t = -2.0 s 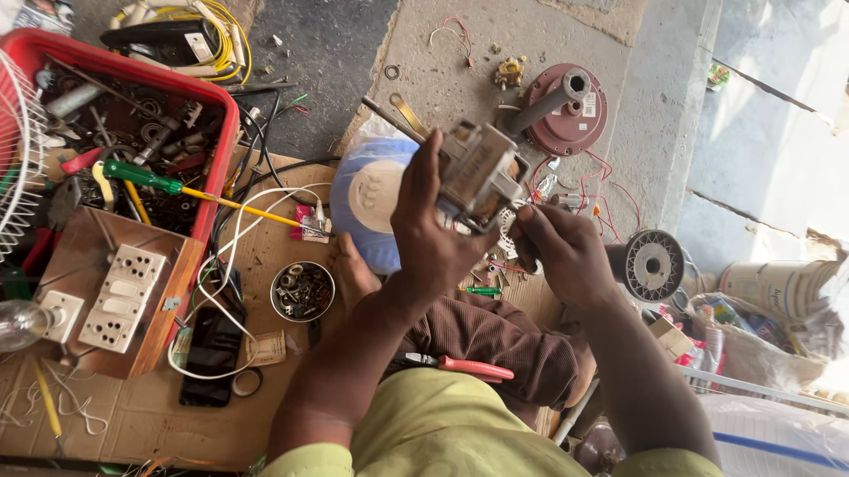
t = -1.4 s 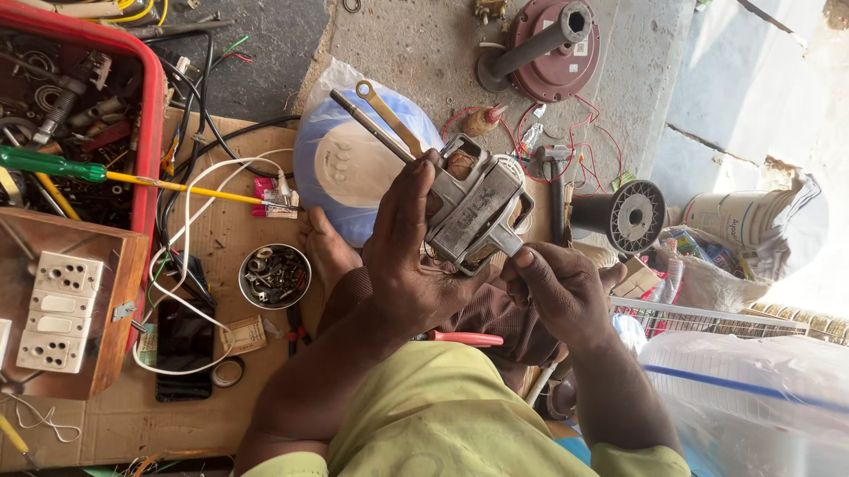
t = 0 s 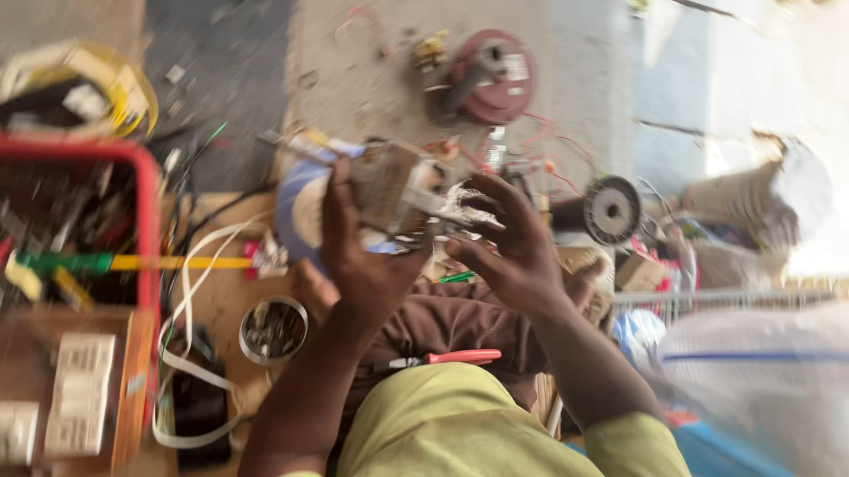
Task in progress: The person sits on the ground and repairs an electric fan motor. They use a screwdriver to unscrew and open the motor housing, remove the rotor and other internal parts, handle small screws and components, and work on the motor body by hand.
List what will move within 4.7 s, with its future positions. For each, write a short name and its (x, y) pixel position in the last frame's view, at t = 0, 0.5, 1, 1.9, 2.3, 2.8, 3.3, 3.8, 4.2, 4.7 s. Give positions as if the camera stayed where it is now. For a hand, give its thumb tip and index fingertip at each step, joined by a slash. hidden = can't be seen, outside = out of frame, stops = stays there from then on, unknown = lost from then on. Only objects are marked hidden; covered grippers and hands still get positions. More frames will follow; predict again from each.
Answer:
metal fan motor body with shaft: (385, 188) (343, 167) (335, 157) (345, 160) (368, 153) (376, 151) (369, 135) (377, 132) (365, 148) (366, 145)
silver motor end cover: (422, 199) (374, 180) (362, 169) (386, 173) (412, 153) (407, 152) (400, 134) (405, 135) (393, 151) (390, 147)
left hand: (438, 228)/(341, 161) (347, 273)/(298, 146) (334, 177)/(308, 117) (361, 233)/(356, 108) (388, 200)/(361, 94) (391, 192)/(379, 92) (391, 184)/(362, 80) (385, 169)/(380, 77) (385, 183)/(382, 98) (401, 175)/(381, 95)
right hand: (454, 250)/(473, 181) (341, 246)/(383, 113) (331, 224)/(361, 112) (378, 229)/(381, 116) (434, 199)/(439, 103) (442, 145)/(437, 141) (414, 182)/(420, 160) (432, 182)/(426, 160) (428, 192)/(424, 171) (415, 173)/(400, 156)

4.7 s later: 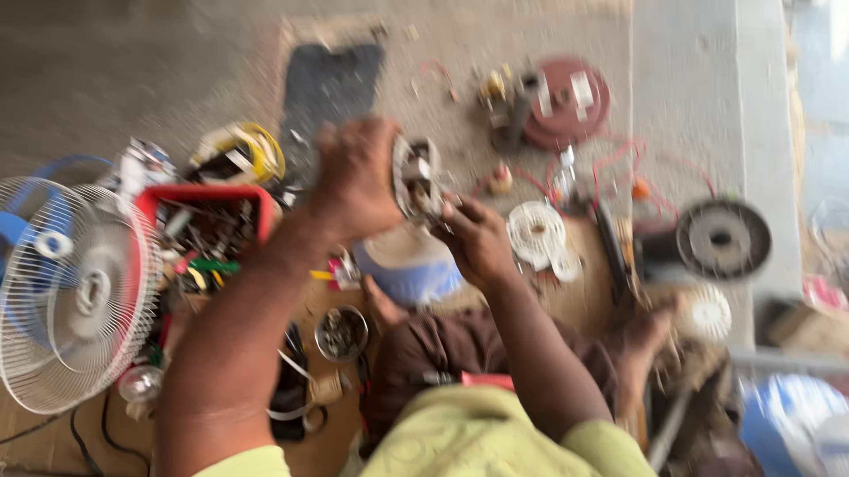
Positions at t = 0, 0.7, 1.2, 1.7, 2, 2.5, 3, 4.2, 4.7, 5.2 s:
silver motor end cover: (418, 176) (430, 168) (430, 171) (428, 172) (427, 173) (431, 169) (433, 166) (443, 166) (458, 167) (475, 200)
left hand: (426, 200)/(398, 133) (415, 191)/(409, 118) (440, 197)/(408, 124) (408, 192)/(405, 125) (412, 197)/(404, 127) (426, 197)/(409, 121) (420, 196)/(408, 119) (425, 195)/(406, 112) (418, 199)/(408, 116) (434, 203)/(400, 118)
right hand: (445, 198)/(436, 184) (452, 180)/(453, 172) (455, 188)/(456, 181) (465, 190)/(451, 185) (459, 194)/(456, 181) (449, 177)/(461, 167) (453, 187)/(454, 173) (446, 212)/(445, 120) (450, 216)/(450, 118) (468, 248)/(483, 157)

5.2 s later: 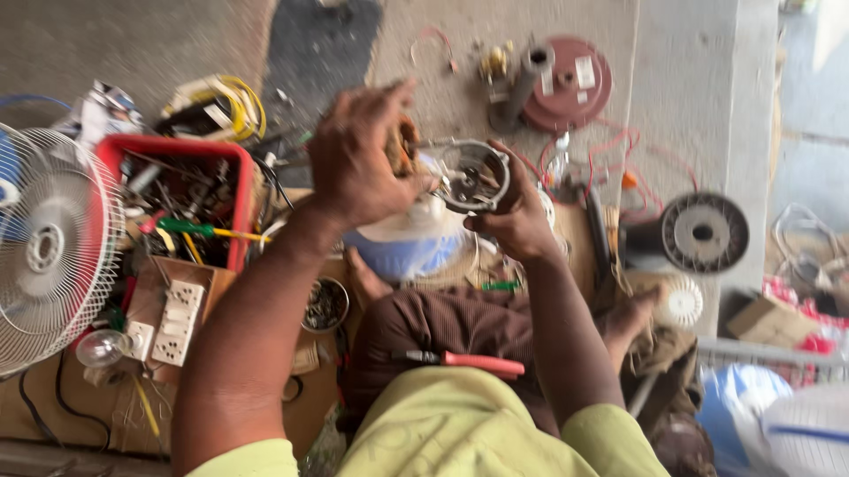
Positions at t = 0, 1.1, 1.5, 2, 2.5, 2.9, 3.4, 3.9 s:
metal fan motor body with shaft: (398, 146) (390, 154) (392, 161) (402, 163) (398, 162) (393, 145) stops
silver motor end cover: (474, 176) (463, 156) (461, 160) (462, 160) (465, 182) (466, 184) (463, 184) (461, 192)
left hand: (433, 175)/(405, 80) (417, 177)/(383, 143) (420, 192)/(387, 150) (438, 158)/(410, 129) (420, 131)/(405, 102) (416, 115)/(403, 91) (411, 96)/(407, 86) (410, 101)/(408, 90)
right hand: (463, 225)/(485, 131) (454, 156)/(468, 145) (460, 159)/(471, 148) (458, 145)/(467, 143) (510, 194)/(507, 191) (584, 324)/(571, 308) (502, 167)/(504, 153) (462, 146)/(477, 127)

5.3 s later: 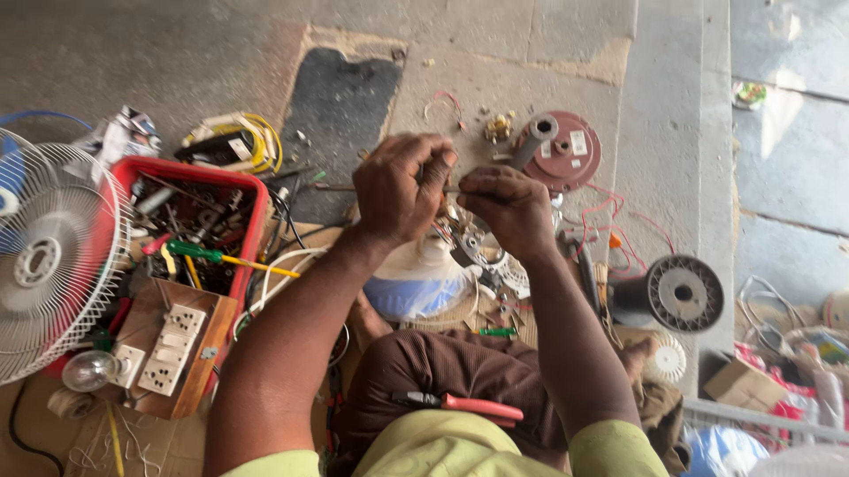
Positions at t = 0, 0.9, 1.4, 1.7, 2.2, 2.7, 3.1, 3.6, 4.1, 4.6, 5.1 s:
metal fan motor body with shaft: (424, 189) (425, 186) (424, 185) (423, 185) (421, 187) (420, 189) (419, 183) (424, 183) (425, 186) (429, 174) (423, 171)
silver motor end cover: (478, 244) (481, 242) (467, 242) (467, 243) (466, 241) (475, 239) (493, 200) (485, 183) (459, 188) (455, 175) (449, 173)
left hand: (450, 156)/(445, 145) (454, 157)/(447, 146) (456, 160)/(451, 149) (445, 161)/(448, 148) (440, 158)/(440, 148) (437, 157)/(439, 147) (440, 157)/(442, 148) (442, 158)/(448, 147) (444, 147)/(444, 128) (483, 176)/(442, 129) (478, 172)/(440, 137)
right hand: (463, 203)/(466, 186) (464, 199)/(464, 187) (459, 199)/(457, 186) (446, 195)/(443, 181) (504, 276)/(531, 205) (452, 261)/(487, 200) (469, 244)/(509, 161) (467, 232)/(487, 150) (444, 235)/(470, 139) (456, 220)/(466, 175) (460, 217)/(456, 210)

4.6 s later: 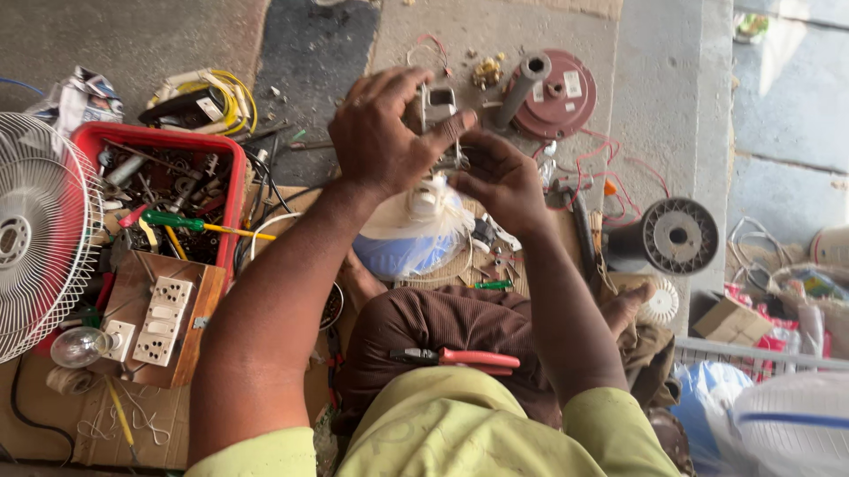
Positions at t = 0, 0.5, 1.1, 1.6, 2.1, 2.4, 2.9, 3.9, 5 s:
metal fan motor body with shaft: (414, 122) (407, 119) (422, 119) (399, 136) (398, 134) (402, 131) (373, 119) (380, 119) (389, 110)
silver motor end cover: (442, 122) (436, 120) (454, 132) (434, 139) (432, 137) (429, 139) (408, 123) (409, 124) (418, 113)
red-handled pliers: (452, 358) (452, 358) (452, 358) (452, 358) (452, 358) (452, 358) (438, 357) (540, 222) (502, 200)
left hand: (472, 121)/(425, 71) (466, 116)/(424, 79) (471, 96)/(441, 68) (411, 69)/(433, 73) (415, 72)/(433, 78) (466, 114)/(435, 70) (433, 121)/(381, 60) (423, 126)/(377, 99) (435, 103)/(377, 98)
right hand: (446, 171)/(454, 122) (450, 168)/(445, 161) (451, 170)/(459, 87) (437, 184)/(453, 97) (429, 184)/(453, 98) (438, 189)/(476, 100) (453, 363)/(453, 339) (537, 273)/(533, 238) (465, 255)/(495, 229)

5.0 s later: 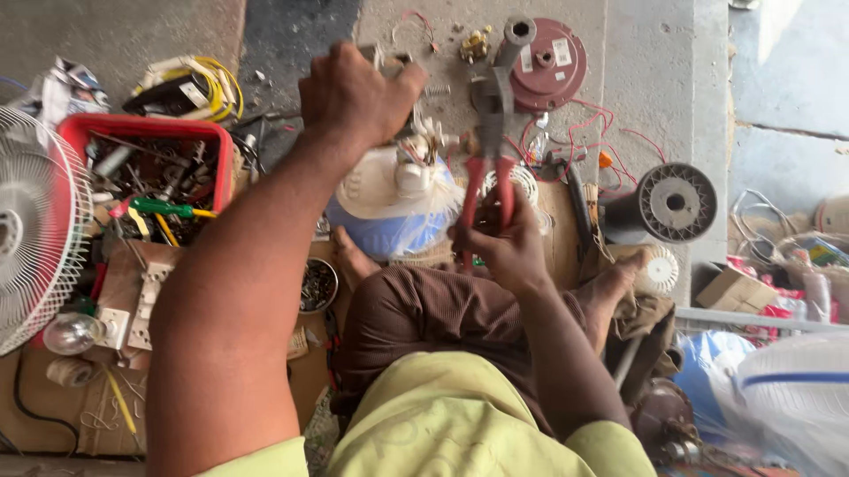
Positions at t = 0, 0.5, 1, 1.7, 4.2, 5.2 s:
metal fan motor body with shaft: (370, 80) (369, 83) (376, 92) (397, 96) hidden hidden
silver motor end cover: (401, 82) (399, 84) (407, 95) (425, 103) hidden hidden
red-handled pliers: (490, 166) (422, 190) (429, 328) stops
left hand: (417, 70)/(358, 69) (407, 57)/(364, 77) (418, 94)/(372, 75) (437, 106)/(385, 76) (356, 132)/(356, 146) unknown
right hand: (456, 227)/(485, 199) (394, 251)/(420, 227) (470, 240)/(457, 230) (459, 120)/(457, 146) (518, 257)/(515, 249) (496, 246)/(506, 246)

